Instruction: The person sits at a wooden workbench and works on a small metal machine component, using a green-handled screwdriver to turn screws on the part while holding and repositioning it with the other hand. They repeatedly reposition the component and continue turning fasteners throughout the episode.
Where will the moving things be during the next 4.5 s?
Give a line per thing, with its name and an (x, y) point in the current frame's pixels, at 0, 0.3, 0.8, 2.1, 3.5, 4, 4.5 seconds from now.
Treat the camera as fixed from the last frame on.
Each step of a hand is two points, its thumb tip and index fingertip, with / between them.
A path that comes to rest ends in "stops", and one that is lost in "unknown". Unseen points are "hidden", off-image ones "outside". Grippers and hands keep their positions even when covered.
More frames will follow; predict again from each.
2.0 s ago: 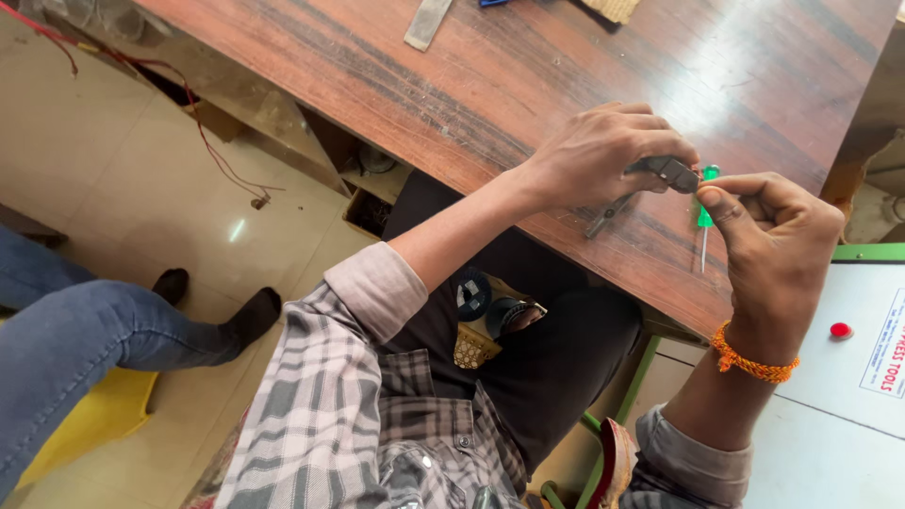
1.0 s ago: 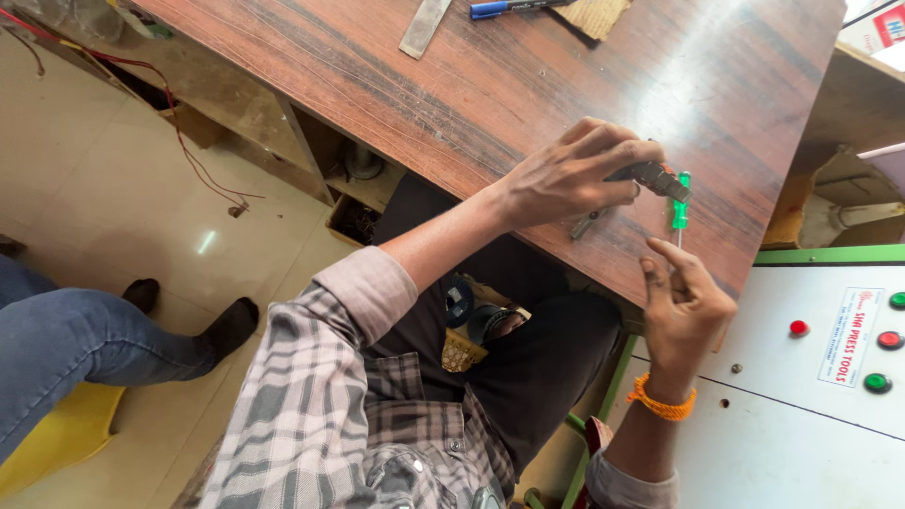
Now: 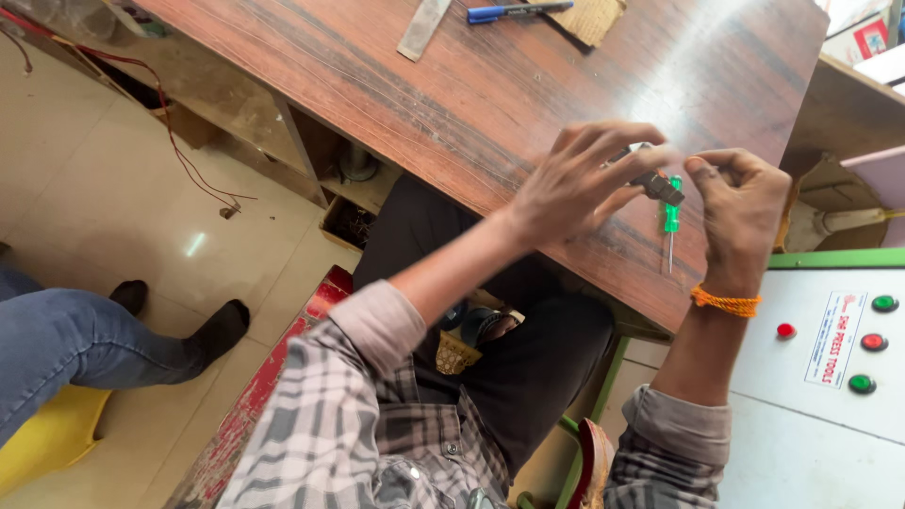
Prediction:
green-handled screwdriver: (672, 222) (672, 222) (672, 222) (672, 222) (689, 241) (655, 253) (700, 251)
left hand: (646, 197)/(668, 152) (625, 198)/(657, 171) (633, 202)/(664, 175) (619, 214)/(664, 158) (635, 215)/(667, 165) (628, 210)/(659, 182) (640, 217)/(665, 188)
right hand: (687, 161)/(694, 158) (707, 196)/(711, 195) (655, 212)/(662, 210) (676, 228)/(682, 224) (652, 227)/(678, 217) (628, 228)/(652, 230) (678, 236)/(696, 234)

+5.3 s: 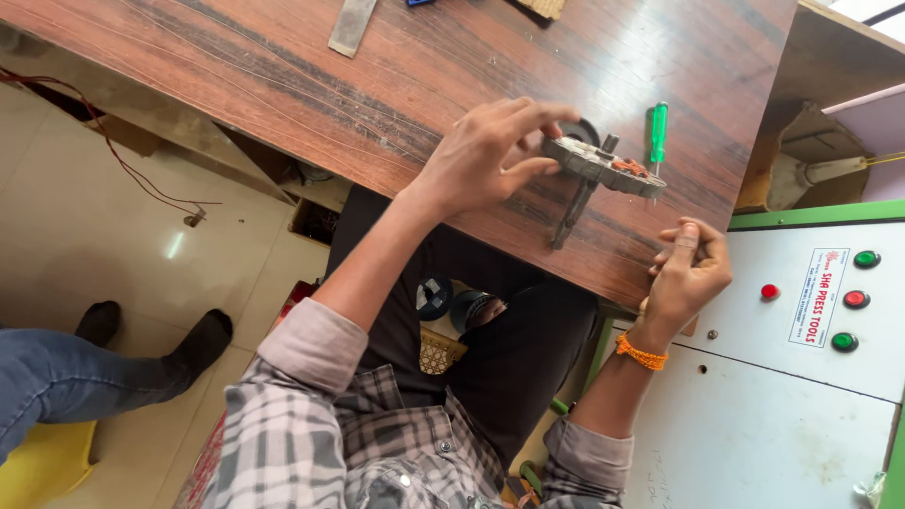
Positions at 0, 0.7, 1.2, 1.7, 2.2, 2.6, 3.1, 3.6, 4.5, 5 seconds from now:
round metal stator with copper windings and shaft: (601, 167) (600, 168) (600, 168) (600, 168) (600, 168) (600, 168) (600, 168) (612, 178) (614, 204) (617, 201)
green-handled screwdriver: (658, 150) (658, 150) (658, 150) (658, 150) (658, 150) (658, 150) (658, 150) (658, 150) (757, 239) (724, 244)
left hand: (554, 167)/(578, 112) (532, 140)/(528, 134) (520, 139)/(520, 134) (507, 152)/(506, 145) (505, 146)/(504, 141) (509, 139)/(506, 133) (517, 153)/(515, 149) (586, 231)/(621, 173) (595, 259)/(622, 213) (611, 248)/(627, 200)
right hand: (690, 224)/(685, 219) (684, 230)/(677, 230) (722, 320)/(712, 336) unknown

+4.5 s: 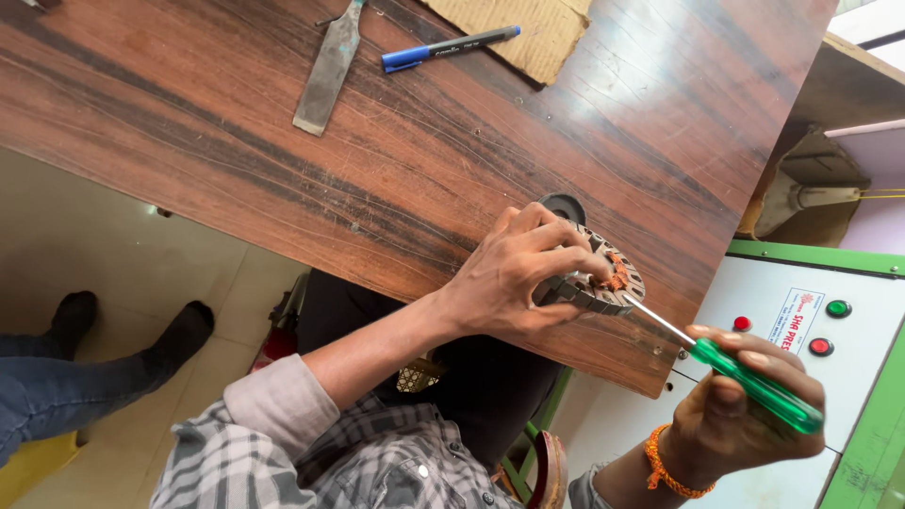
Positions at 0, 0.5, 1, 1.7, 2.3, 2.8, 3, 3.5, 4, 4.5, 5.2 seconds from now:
green-handled screwdriver: (724, 363) (693, 363) (671, 351) (660, 345) (692, 336) (671, 321) (668, 330) (671, 322) (687, 323) (682, 321) (655, 312)
left hand: (573, 311)/(603, 273) (589, 303)/(609, 260) (588, 305)/(612, 267) (590, 293)/(619, 270) (599, 295)/(631, 274) (592, 287)/(619, 263) (593, 286)/(619, 263) (592, 291)/(621, 269) (580, 283)/(618, 264) (577, 283)/(613, 260) (579, 279)/(608, 259)
right hand: (727, 377)/(741, 350) (691, 371)/(711, 347) (649, 347)/(676, 336) (644, 315)/(667, 314) (692, 323)/(707, 317) (657, 303)/(677, 297) (656, 308)/(677, 301) (654, 307)/(682, 291) (676, 300)/(680, 288) (664, 298)/(675, 282) (633, 299)/(638, 277)

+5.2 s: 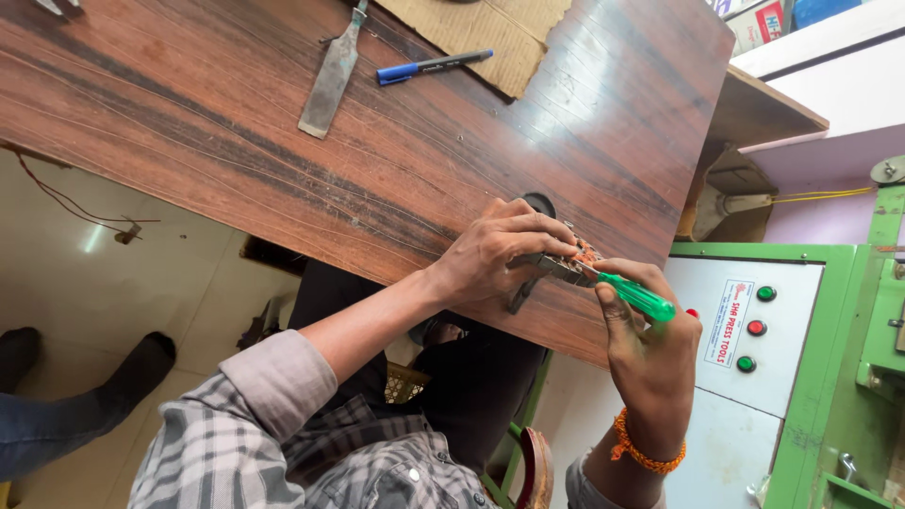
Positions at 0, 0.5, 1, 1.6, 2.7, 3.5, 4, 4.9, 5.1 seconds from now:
round metal stator with copper windings and shaft: (561, 259) (556, 258) (555, 254) (551, 237) (526, 188) (529, 168) (525, 175) (531, 195) (532, 205)
green-handled screwdriver: (622, 288) (620, 293) (646, 301) (597, 258) stops
left hand: (550, 276)/(575, 255) (547, 272)/(572, 252) (534, 272)/(564, 247) (516, 246)/(532, 211) (485, 208)/(531, 161) (522, 179)/(542, 149) (507, 176)/(519, 160) (502, 216)/(542, 178) (512, 215)/(543, 190)
right hand: (600, 287)/(603, 267) (586, 278)/(601, 261) (606, 284)/(620, 277) (579, 255)/(590, 256) (593, 218)/(590, 220) (597, 211)/(593, 214) (593, 216)/(589, 217) (600, 235)/(596, 237) (601, 245)/(596, 247)

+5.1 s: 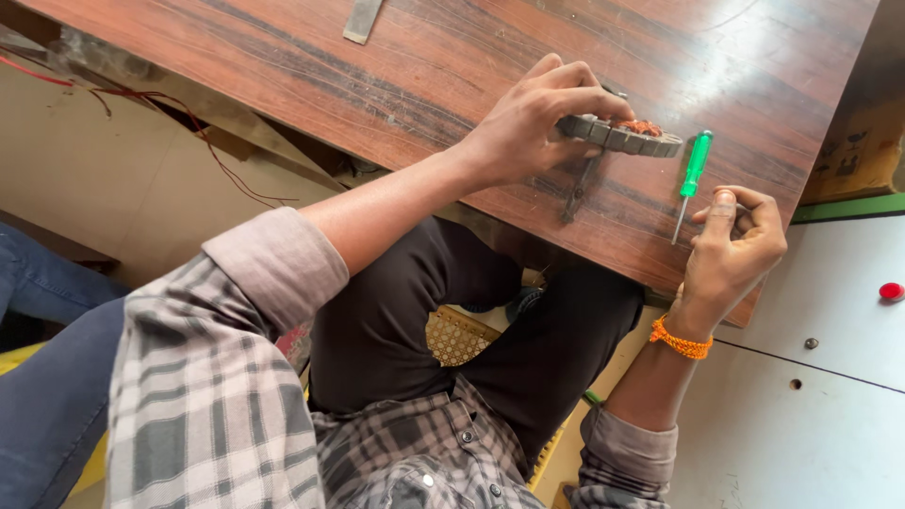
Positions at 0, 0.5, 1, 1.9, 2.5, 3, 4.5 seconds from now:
round metal stator with copper windings and shaft: (618, 136) (638, 153) (642, 154) (653, 151) stops
green-handled screwdriver: (690, 184) (705, 177) (747, 266) (678, 214) (696, 214) (702, 208) (714, 176)
left hand: (595, 153)/(628, 115) (609, 186)/(664, 131) (641, 183)/(680, 134) (662, 177)/(684, 136) (665, 177)/(684, 133) (656, 173)/(684, 132) (635, 156)/(668, 127)
right hand: (725, 193)/(720, 196) (710, 191)/(738, 169) (791, 275)/(817, 270) (686, 204)/(724, 204) (695, 199)/(727, 200) (692, 195)/(729, 194) (641, 170)/(666, 172)

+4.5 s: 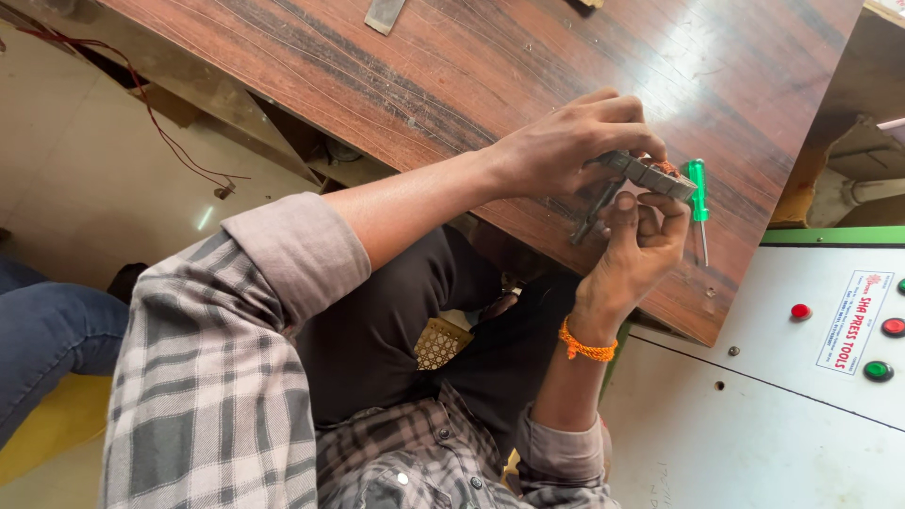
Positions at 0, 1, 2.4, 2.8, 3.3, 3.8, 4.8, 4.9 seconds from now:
round metal stator with copper windings and shaft: (641, 171) (636, 158) (633, 153) (635, 146) stops
left hand: (619, 177)/(655, 155) (618, 158)/(639, 142) (604, 185)/(605, 171) (607, 211)/(612, 204) (612, 211)/(615, 203) (626, 184)/(599, 176) (629, 164)/(620, 172) (628, 161)/(619, 165)
right hand: (626, 192)/(648, 196) (611, 209)/(620, 167) (622, 219)/(606, 187) (630, 228)/(638, 216) (690, 253)/(694, 246) (694, 140)/(703, 146) (684, 94)/(686, 95) (685, 92)/(688, 93)

